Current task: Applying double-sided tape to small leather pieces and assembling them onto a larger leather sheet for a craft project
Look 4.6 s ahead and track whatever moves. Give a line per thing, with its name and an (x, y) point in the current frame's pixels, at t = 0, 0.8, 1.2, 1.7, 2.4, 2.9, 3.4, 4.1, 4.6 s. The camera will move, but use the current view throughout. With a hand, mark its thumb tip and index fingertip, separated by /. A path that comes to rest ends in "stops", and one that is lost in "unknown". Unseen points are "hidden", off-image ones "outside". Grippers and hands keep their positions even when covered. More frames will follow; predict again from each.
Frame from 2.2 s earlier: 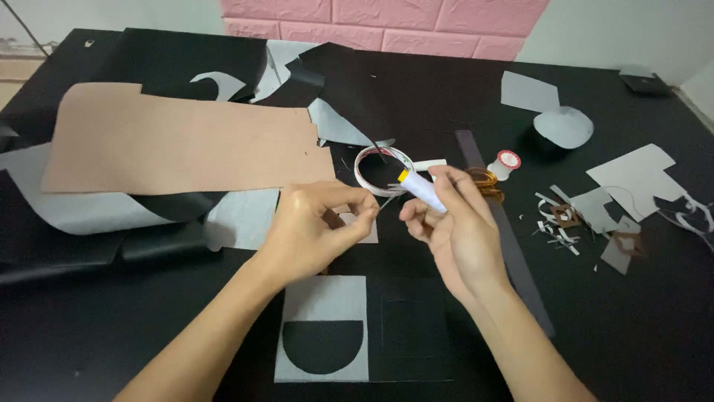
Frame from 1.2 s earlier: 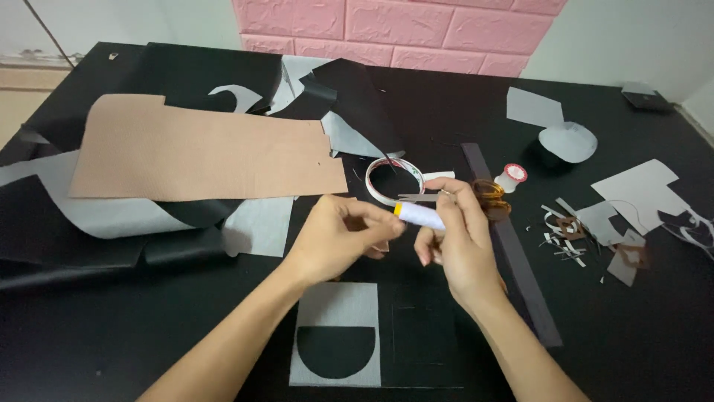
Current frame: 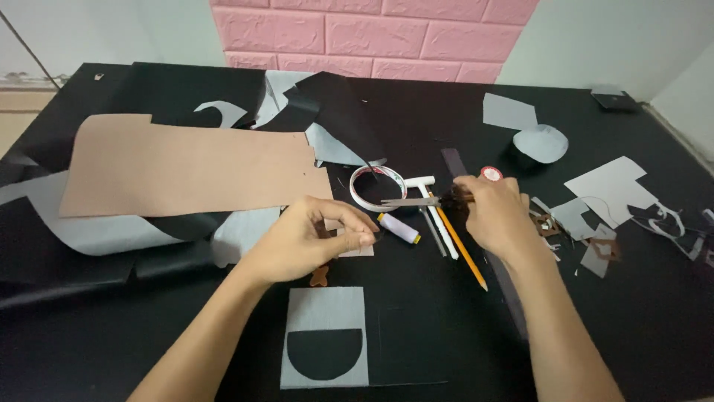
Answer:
scissors with amber handles: (440, 202) (437, 244) (417, 268) (399, 307) (443, 255) (466, 250) stops
sewing needle with thread: (373, 236) (346, 235) (344, 238) (348, 226) (365, 242) (357, 227) (358, 226) (352, 221) (354, 215)
left hand: (375, 239)/(379, 235) (348, 229)/(350, 232) (353, 233)/(356, 227) (348, 213)/(350, 207) (368, 232)/(373, 235) (356, 213)/(364, 214) (358, 215)/(369, 216) (345, 214)/(355, 201) (328, 189)/(338, 174)
right hand: (471, 208)/(455, 187) (469, 269)/(458, 252) (448, 281)/(436, 258) (433, 330)/(423, 275) (429, 271)/(427, 244) (450, 247)/(449, 240) (575, 239)/(620, 209) (364, 267)/(363, 265) (371, 217)/(361, 228)

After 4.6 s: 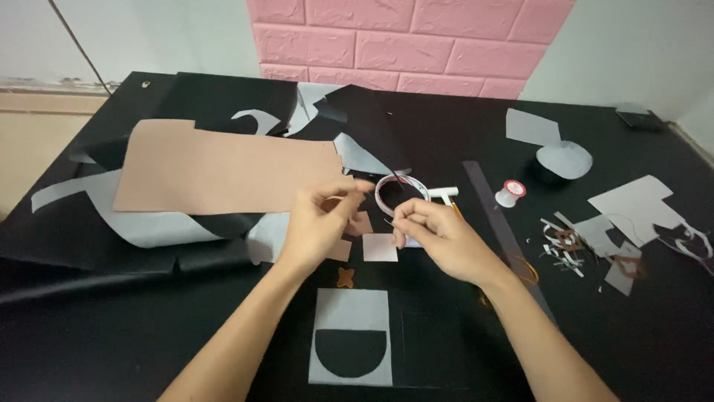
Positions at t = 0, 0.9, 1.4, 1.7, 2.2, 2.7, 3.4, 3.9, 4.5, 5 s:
sewing needle with thread: (385, 219) (393, 221) (403, 215) (409, 217) (411, 219) (409, 221) (410, 221) (410, 222) (404, 223) (403, 218)
left hand: (361, 194)/(371, 180) (387, 211)/(389, 223) (400, 222)/(390, 188) (407, 220)/(411, 217) (409, 224)/(413, 219) (408, 226)/(412, 221) (406, 226)/(413, 219) (405, 226)/(410, 221) (404, 225)/(410, 219) (401, 220)/(406, 215)
right hand: (401, 222)/(391, 231) (397, 227)/(390, 226) (416, 221)/(410, 221) (415, 223)/(408, 222) (415, 227)/(411, 227) (414, 229)/(410, 227) (413, 230)/(409, 227) (413, 231)/(407, 229) (408, 231)/(402, 225) (409, 228)/(402, 215)

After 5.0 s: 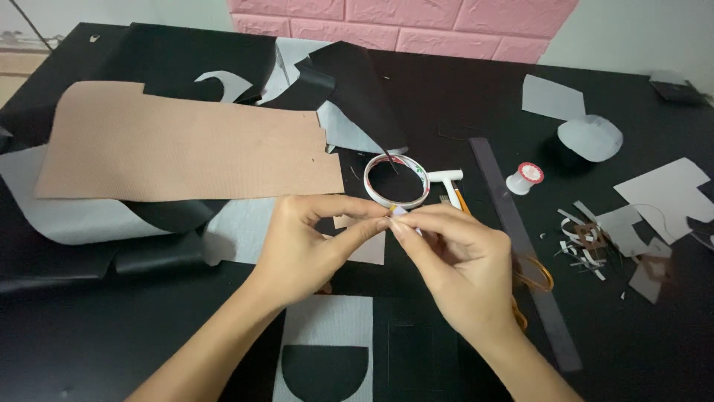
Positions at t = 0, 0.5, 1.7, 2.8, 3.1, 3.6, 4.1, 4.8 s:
left hand: (387, 222)/(394, 214) (394, 228)/(402, 220) (396, 231)/(402, 220) (396, 230)/(403, 218) (395, 231)/(402, 219) (394, 231)/(404, 224) (392, 231)/(401, 229) (381, 212)/(392, 195)

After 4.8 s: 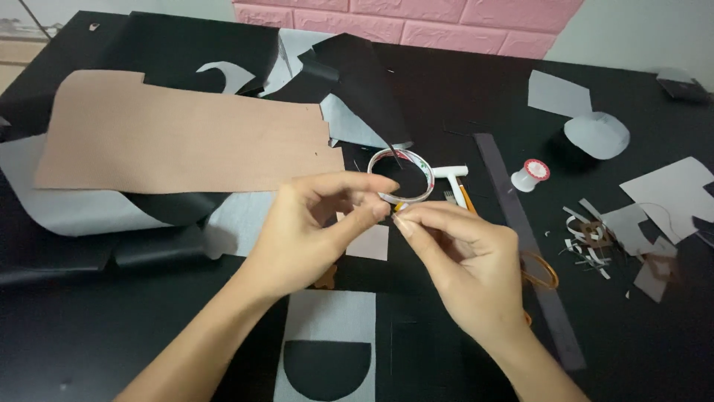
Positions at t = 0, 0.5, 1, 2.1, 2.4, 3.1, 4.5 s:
scissors with amber handles: (530, 268) (530, 268) (530, 268) (530, 268) (530, 268) (496, 261) (452, 309)
sewing needle with thread: (393, 211) (389, 215) (392, 207) (402, 213) (382, 201) (388, 210) (372, 206)
left hand: (386, 207)/(397, 190) (387, 210)/(395, 212) (381, 196)/(396, 194) (397, 217)/(405, 209) (381, 204)/(382, 213) (390, 203)/(392, 226) (388, 214)/(403, 228)
right hand: (403, 229)/(393, 211) (399, 228)/(389, 219) (407, 224)/(397, 214) (406, 224)/(396, 211) (413, 231)/(423, 187) (515, 309)/(508, 233) (479, 326)/(446, 274)

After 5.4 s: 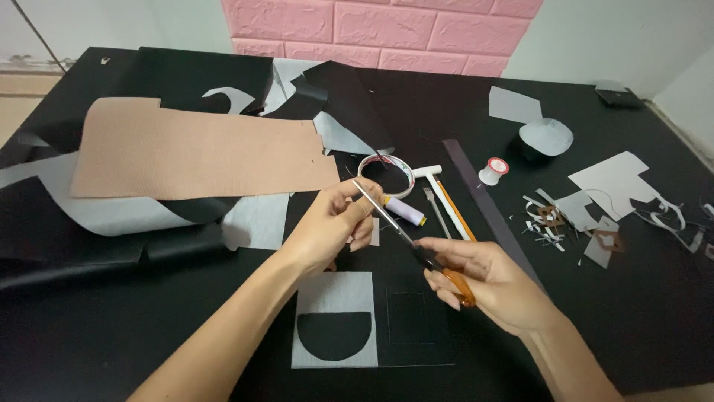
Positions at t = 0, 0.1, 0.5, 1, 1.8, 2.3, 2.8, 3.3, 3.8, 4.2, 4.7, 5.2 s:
scissors with amber handles: (419, 248) (429, 234) (472, 224) stops
sewing needle with thread: (368, 194) (371, 194) (380, 204) (388, 215) (392, 213) (390, 217) (373, 212) (371, 196) (365, 200) (378, 189) (361, 198) (366, 195)
left hand: (376, 195)/(387, 205) (378, 192)/(386, 207) (382, 196)/(394, 207) (386, 206)/(397, 216) (394, 207)/(396, 221) (393, 208)/(396, 220) (373, 194)/(386, 203) (364, 187)/(376, 198) (366, 190)/(376, 197) (367, 189)/(375, 194) (364, 185)/(372, 189) (363, 176)/(371, 179)
right hand: (439, 281)/(415, 240) (447, 271)/(425, 233) (468, 246)/(479, 231) (450, 232)/(440, 218) (529, 205)/(534, 199) (552, 211)/(543, 202) (377, 231)/(376, 216) (371, 205)/(364, 199) (361, 207)/(355, 206) (396, 189)/(387, 188) (359, 220)/(357, 206) (374, 208)/(362, 203)

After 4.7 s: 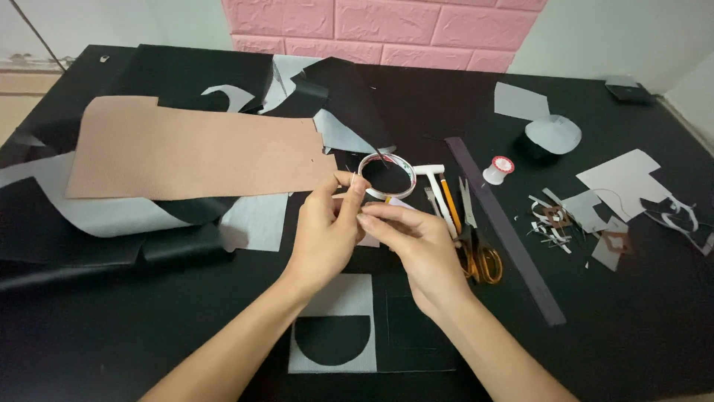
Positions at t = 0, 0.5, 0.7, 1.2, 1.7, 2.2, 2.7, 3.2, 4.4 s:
sewing needle with thread: (359, 199) (364, 195) (375, 197) (383, 208) (388, 206) (402, 196) (405, 196) (402, 200) (401, 203)
left hand: (361, 185)/(371, 189) (361, 176)/(369, 179) (370, 179)/(376, 176) (385, 197)/(389, 195) (389, 196)/(392, 194) (398, 200)/(396, 180) (395, 199)/(398, 181) (399, 196)/(405, 198) (394, 198)/(399, 195)
right hand: (357, 222)/(355, 207) (371, 209)/(360, 204) (379, 204)/(370, 203) (385, 211)/(374, 206) (394, 214)/(383, 204) (409, 200)/(403, 192) (417, 201)/(407, 198) (407, 209)/(396, 198) (405, 204)/(393, 197)

